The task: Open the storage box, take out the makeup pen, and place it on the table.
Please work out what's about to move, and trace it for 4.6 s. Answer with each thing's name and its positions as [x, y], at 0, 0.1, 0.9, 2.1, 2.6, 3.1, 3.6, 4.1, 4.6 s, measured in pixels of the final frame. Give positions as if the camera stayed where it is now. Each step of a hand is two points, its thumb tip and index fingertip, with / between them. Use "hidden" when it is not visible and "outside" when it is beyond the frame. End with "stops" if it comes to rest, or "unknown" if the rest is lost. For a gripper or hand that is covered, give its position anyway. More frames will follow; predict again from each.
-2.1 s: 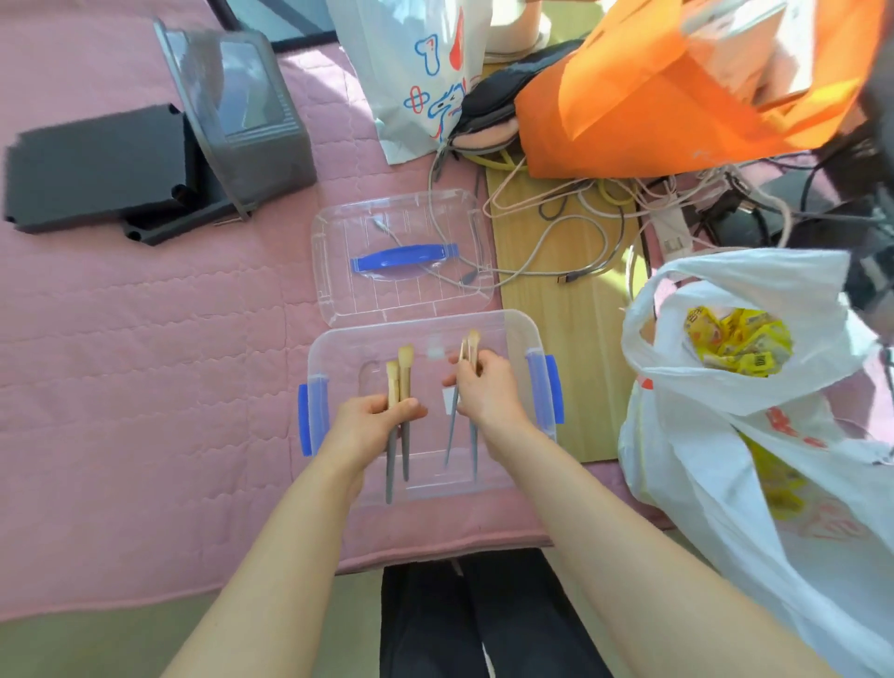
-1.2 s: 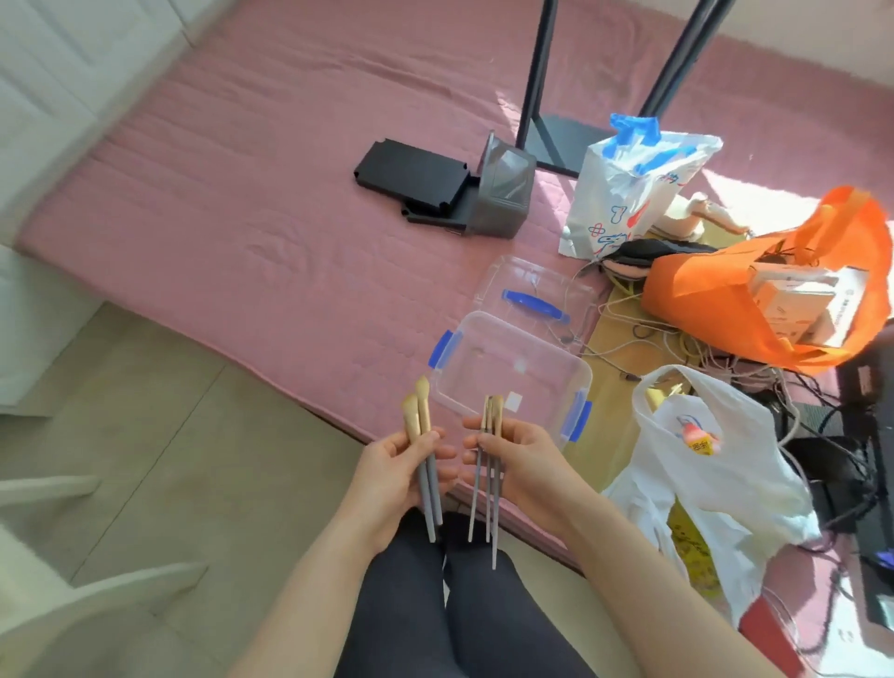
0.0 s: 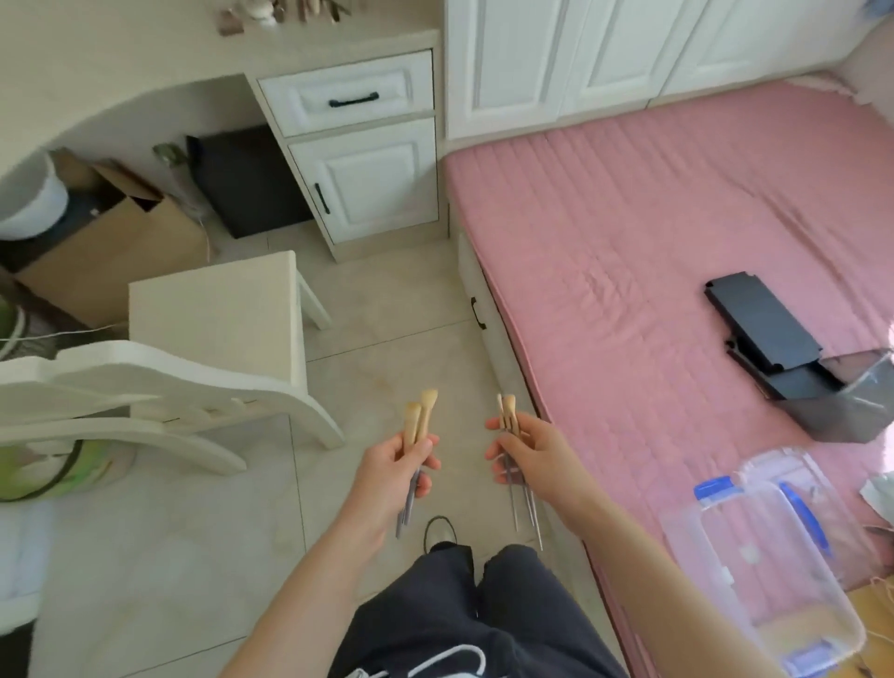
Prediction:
pair of thick makeup brushes: [413, 464] [391, 452] [379, 260] [322, 75] [338, 11] outside outside outside outside
bunch of thin makeup brushes: [515, 466] [492, 453] [462, 249] [380, 72] [382, 12] outside outside outside [402, 7]
left hand: [427, 437]/[438, 439] [401, 425]/[413, 427] [382, 240]/[391, 241] [328, 62]/[336, 67] outside/[350, 12] outside outside outside outside
right hand: [504, 434]/[485, 429] [479, 423]/[459, 419] [448, 230]/[430, 227] [368, 54]/[356, 47] outside outside outside outside outside

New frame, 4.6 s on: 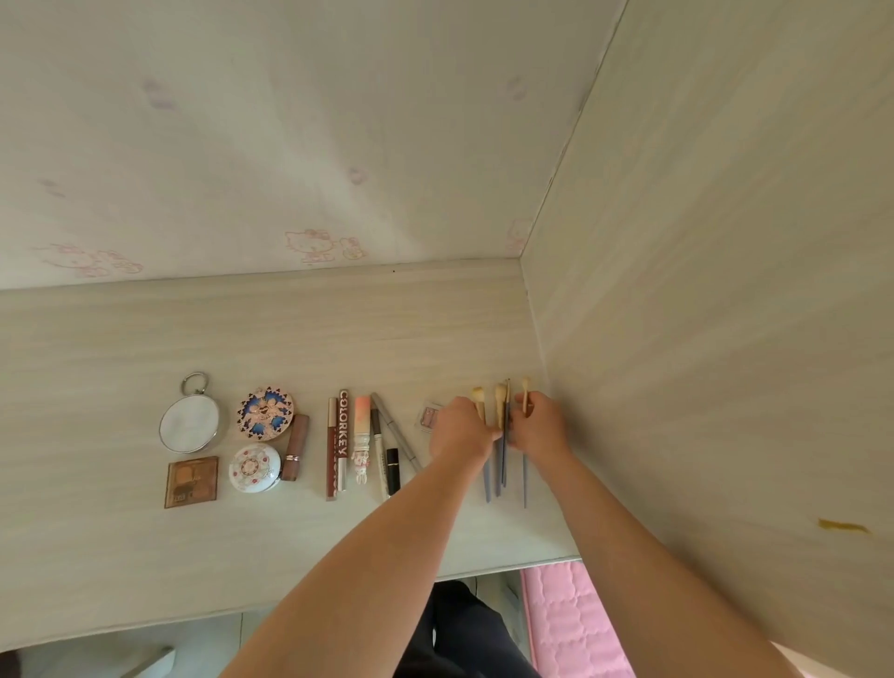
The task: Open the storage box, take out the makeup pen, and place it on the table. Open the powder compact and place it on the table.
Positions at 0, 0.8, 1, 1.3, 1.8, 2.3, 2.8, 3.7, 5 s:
round silver compact with ring: [189, 422] [189, 422] [189, 422] [189, 422] [189, 422] [189, 422] [189, 423] [61, 421] outside
left hand: [501, 430]/[480, 426] [457, 427]/[461, 419] [432, 450]/[435, 434] [377, 510]/[373, 478] [203, 528]/[201, 500] [140, 441]/[139, 416] [176, 429]/[169, 405] [40, 430]/[61, 404] outside
right hand: [515, 402]/[512, 407] [522, 438]/[513, 431] [506, 454]/[502, 429] [464, 484]/[453, 457] [308, 481]/[302, 455] [195, 439]/[210, 406] [207, 442]/[216, 394] [71, 436]/[88, 392] outside

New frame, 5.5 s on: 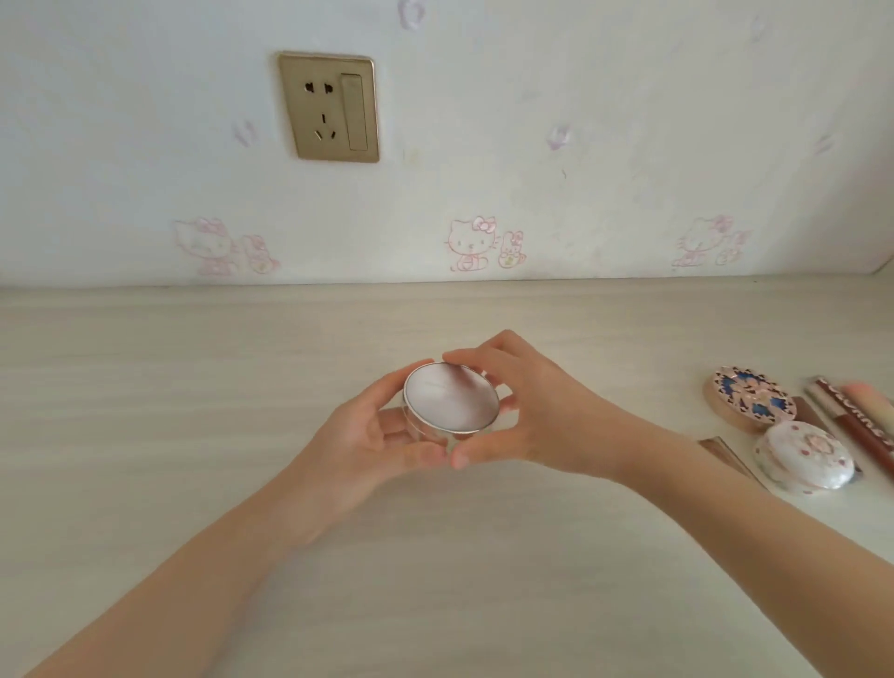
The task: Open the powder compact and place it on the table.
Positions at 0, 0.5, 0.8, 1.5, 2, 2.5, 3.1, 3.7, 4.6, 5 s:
round silver compact with ring: [450, 401] [425, 546] [423, 551] [405, 546] [402, 550] [392, 526] [390, 554] [398, 551] [400, 543] [399, 530]
left hand: [452, 458]/[442, 366] [415, 630]/[422, 490] [412, 624]/[416, 499] [412, 636]/[407, 486] [402, 626]/[401, 500] [405, 610]/[383, 483] [411, 645]/[412, 479] [411, 651]/[400, 468] [399, 594]/[370, 442] [400, 596]/[336, 495]
right hand: [447, 462]/[436, 358] [403, 650]/[410, 484] [400, 658]/[401, 489] [391, 640]/[385, 477] [393, 634]/[381, 508] [409, 540]/[374, 473] [407, 563]/[379, 502] [412, 567]/[383, 507] [411, 510]/[382, 481] [435, 555]/[447, 480]

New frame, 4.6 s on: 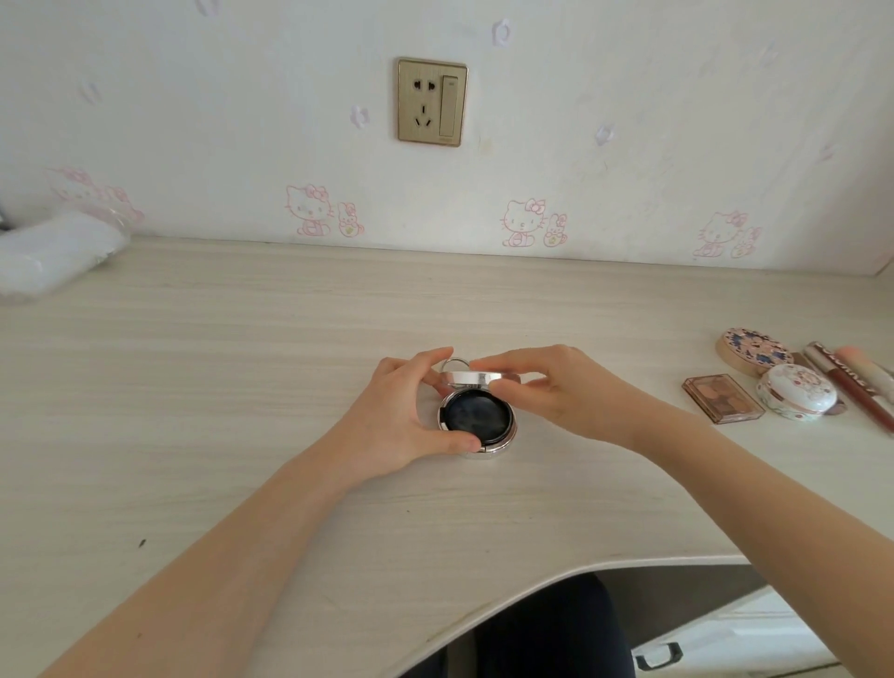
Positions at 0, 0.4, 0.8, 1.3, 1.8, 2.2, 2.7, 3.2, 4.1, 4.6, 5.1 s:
round silver compact with ring: [476, 415] [477, 405] [476, 393] [451, 330] [424, 289] stops
rose-gold compact with blue pattern: [756, 350] [756, 350] [756, 350] [756, 350] [756, 350] [756, 350] [756, 350] [754, 348] [750, 345] [752, 339] [726, 298]
left hand: [478, 445]/[453, 345] [483, 439]/[435, 371] [473, 426]/[462, 376] [441, 345]/[441, 314] [420, 300]/[415, 279] [415, 298]/[408, 270] [462, 320]/[468, 303] [630, 357]/[637, 344] [744, 347]/[702, 346] [721, 344]/[702, 325] [697, 302]/[679, 284]
right hand: [491, 382]/[467, 365] [505, 421]/[512, 376] [484, 424]/[488, 375] [462, 348]/[458, 314] [435, 302]/[430, 279] [438, 301]/[434, 274] [525, 331]/[523, 296] [721, 361]/[716, 331] [764, 347]/[777, 361] [760, 332]/[774, 320] [743, 288]/[741, 266]

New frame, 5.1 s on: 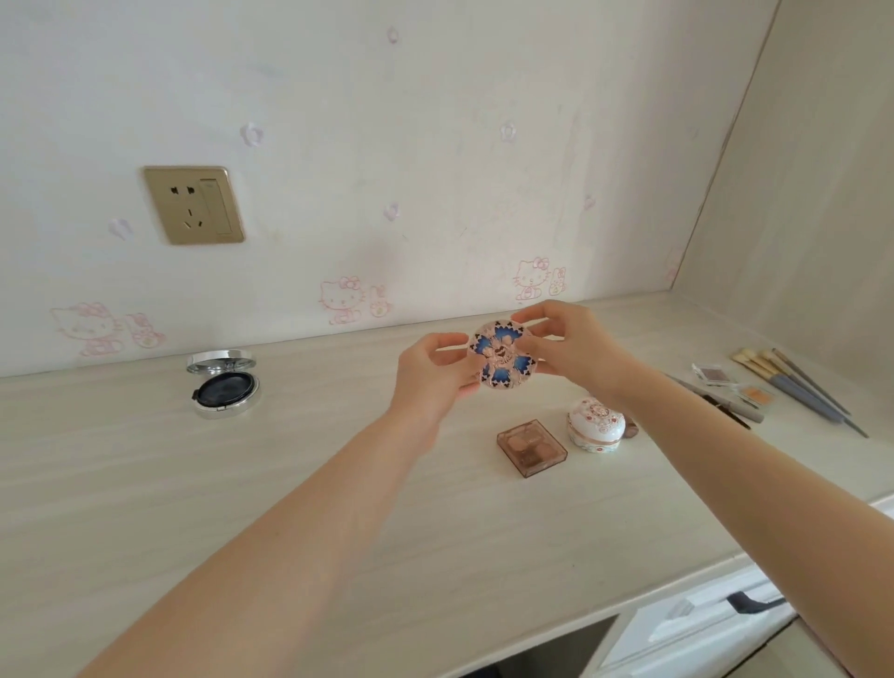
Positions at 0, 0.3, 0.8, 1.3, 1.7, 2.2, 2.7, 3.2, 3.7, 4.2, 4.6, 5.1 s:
rose-gold compact with blue pattern: [501, 354] [427, 388] [306, 439] [270, 449] [263, 456] [282, 460] [297, 488] [312, 488] [312, 488] [314, 486] [313, 476] [303, 410]
left hand: [483, 360]/[470, 344] [403, 386]/[403, 381] [270, 430]/[285, 435] [235, 429]/[291, 421] [225, 438]/[278, 417] [257, 443]/[286, 438] [314, 512]/[301, 462] [314, 515]/[316, 476] [314, 516]/[314, 478] [308, 517]/[308, 476] [309, 498]/[313, 473] [296, 429]/[295, 422]
right hand: [518, 340]/[512, 320] [439, 387]/[440, 331] [308, 469]/[323, 397] [245, 498]/[258, 396] [231, 516]/[242, 407] [256, 418]/[250, 414] [275, 440]/[275, 446] [297, 421]/[288, 443] [295, 428]/[275, 444] [340, 467]/[347, 419] [330, 502]/[330, 466] [314, 425]/[313, 399]

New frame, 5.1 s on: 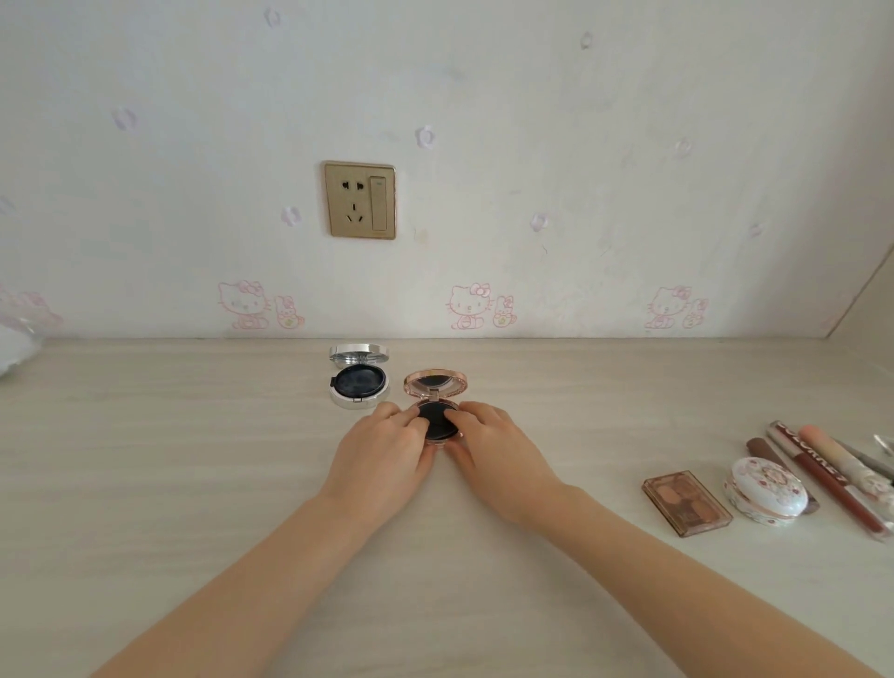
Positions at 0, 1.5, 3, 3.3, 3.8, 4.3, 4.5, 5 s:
rose-gold compact with blue pattern: [437, 417] [430, 382] stops
white floral round compact: [765, 491] [765, 491] [774, 479] [754, 456] [666, 466] [558, 459] [523, 462] [487, 480]
left hand: [432, 435]/[426, 427] [495, 442]/[498, 416] [783, 508]/[746, 457] [775, 492]/[743, 433] [689, 504]/[658, 434] [533, 442]/[555, 450] [503, 449]/[526, 437] [468, 477]/[489, 450]
right hand: [449, 433]/[444, 406] [564, 444]/[560, 406] [809, 496]/[790, 457] [763, 456]/[769, 428] [662, 464]/[671, 428] [556, 483]/[563, 422] [520, 495]/[525, 423] [468, 513]/[492, 454]

